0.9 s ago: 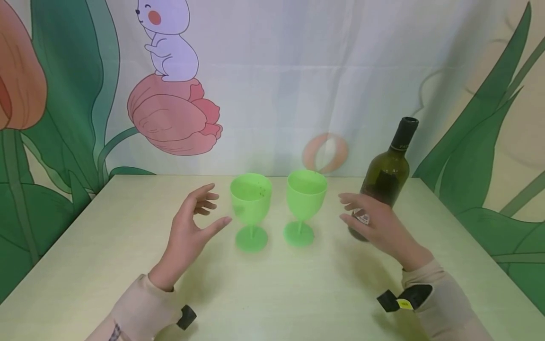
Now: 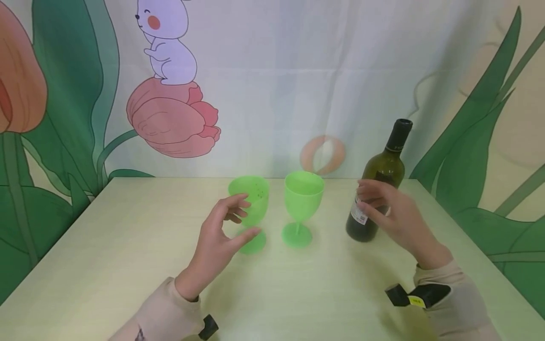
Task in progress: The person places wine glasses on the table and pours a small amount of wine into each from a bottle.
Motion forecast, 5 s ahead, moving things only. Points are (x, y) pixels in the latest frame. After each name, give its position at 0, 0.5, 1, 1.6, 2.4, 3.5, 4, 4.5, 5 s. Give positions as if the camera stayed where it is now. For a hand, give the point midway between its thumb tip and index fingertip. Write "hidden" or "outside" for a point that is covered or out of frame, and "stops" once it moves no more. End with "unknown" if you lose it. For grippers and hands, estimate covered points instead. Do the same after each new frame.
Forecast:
green plastic goblet: (302, 205) (302, 205) (302, 205) (302, 205) (302, 205) (303, 205) (309, 209) (312, 213) (312, 218)
left hand: (255, 210) (274, 213) (289, 216) (294, 216) (294, 206) (297, 202) (303, 206) (305, 209) (305, 213)
right hand: (352, 193) (366, 186) (386, 179) (394, 179) (384, 180) (375, 184) stops

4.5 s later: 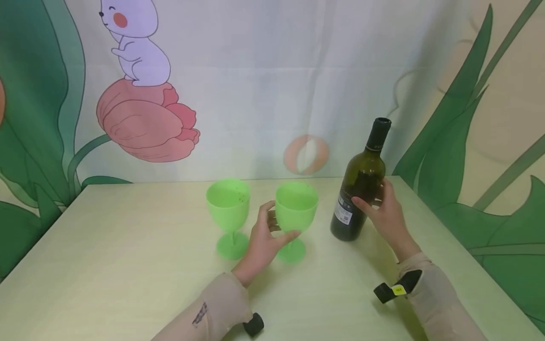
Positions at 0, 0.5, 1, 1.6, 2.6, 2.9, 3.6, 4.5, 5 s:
green plastic goblet: (295, 216) (294, 221) (291, 224) (292, 230) stops
dark green wine bottle: (361, 184) (361, 184) (361, 184) (361, 184) (360, 184) (360, 185) (375, 170) (377, 202) (372, 219)
left hand: (288, 212) (288, 215) (286, 219) (286, 225) stops

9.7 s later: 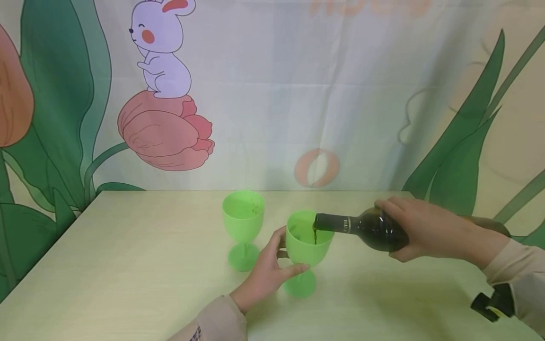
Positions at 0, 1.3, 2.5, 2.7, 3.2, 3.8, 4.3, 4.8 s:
dark green wine bottle: (397, 231) (397, 231) (392, 237) (392, 239) (393, 242) (404, 244) (411, 247) (413, 249)
right hand: (374, 229) (374, 229) (370, 232) (369, 233) (370, 233) (378, 238) (385, 240) (386, 240)

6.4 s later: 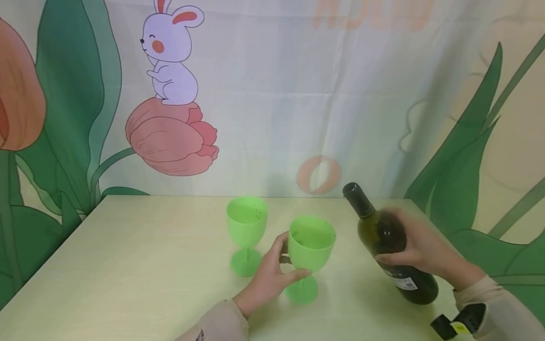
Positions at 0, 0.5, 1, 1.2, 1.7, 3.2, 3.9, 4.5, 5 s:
dark green wine bottle: (389, 243) (382, 246) (381, 236) (381, 232) (380, 223) (381, 219) stops
right hand: (369, 229) (362, 233) (361, 223) (364, 218) (368, 207) (374, 206) (374, 212) (373, 216) (374, 216)

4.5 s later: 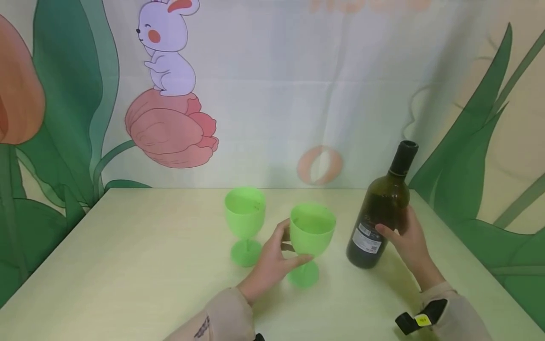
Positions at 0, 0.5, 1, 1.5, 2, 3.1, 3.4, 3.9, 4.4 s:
green plastic goblet: (310, 238) (310, 231) (311, 225) stops
left hand: (303, 231) (304, 224) (305, 219) (301, 220) (295, 230) (267, 252) (258, 254) (240, 245) (236, 229)

